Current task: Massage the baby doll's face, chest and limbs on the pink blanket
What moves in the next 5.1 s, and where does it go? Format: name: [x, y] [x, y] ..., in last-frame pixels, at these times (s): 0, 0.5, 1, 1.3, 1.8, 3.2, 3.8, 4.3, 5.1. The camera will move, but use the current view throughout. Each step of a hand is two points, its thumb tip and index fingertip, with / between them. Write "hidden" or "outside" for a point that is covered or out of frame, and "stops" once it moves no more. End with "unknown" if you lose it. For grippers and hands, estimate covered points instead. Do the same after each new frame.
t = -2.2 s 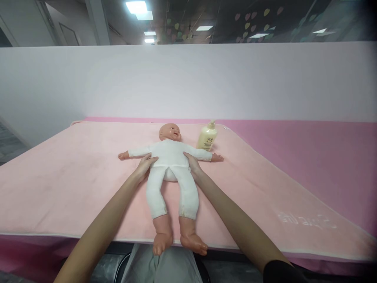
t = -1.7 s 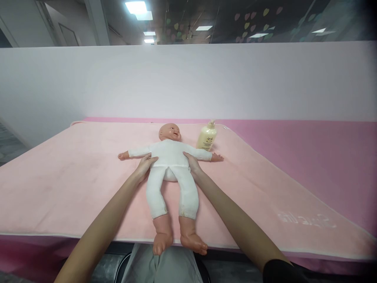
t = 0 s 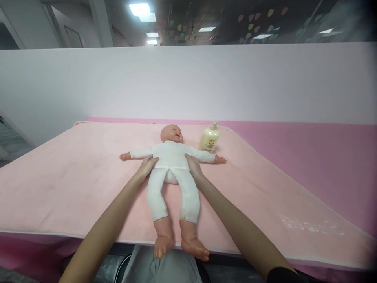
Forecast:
left hand: [159, 158]/[160, 157] [169, 137]/[163, 130] [173, 135]/[163, 130] [165, 132]/[165, 125] [167, 128]/[168, 125] [166, 129]/[168, 126] [165, 130]/[168, 126] [172, 138]/[168, 128] [171, 138]/[166, 128]
right hand: [186, 155]/[184, 158] [189, 133]/[185, 137] [180, 127]/[176, 130] [175, 128]/[173, 127] [175, 128]/[174, 126] [175, 129]/[175, 126] [177, 131]/[176, 126] [174, 139]/[178, 129] [175, 136]/[178, 130]

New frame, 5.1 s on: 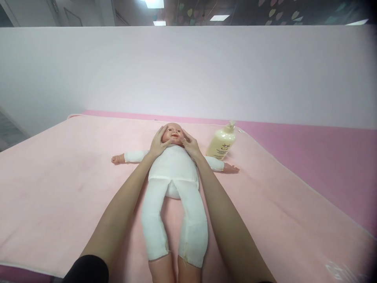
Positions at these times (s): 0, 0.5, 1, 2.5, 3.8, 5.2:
left hand: [173, 139]/[168, 126] [172, 138]/[168, 126] [169, 134]/[168, 126] [159, 137]/[163, 130] [220, 119]/[238, 125] [156, 154]/[161, 149]
right hand: [179, 136]/[182, 129] [177, 138]/[182, 129] [179, 135]/[182, 128] [185, 137]/[182, 134] [250, 110]/[231, 119] [162, 165]/[159, 175]

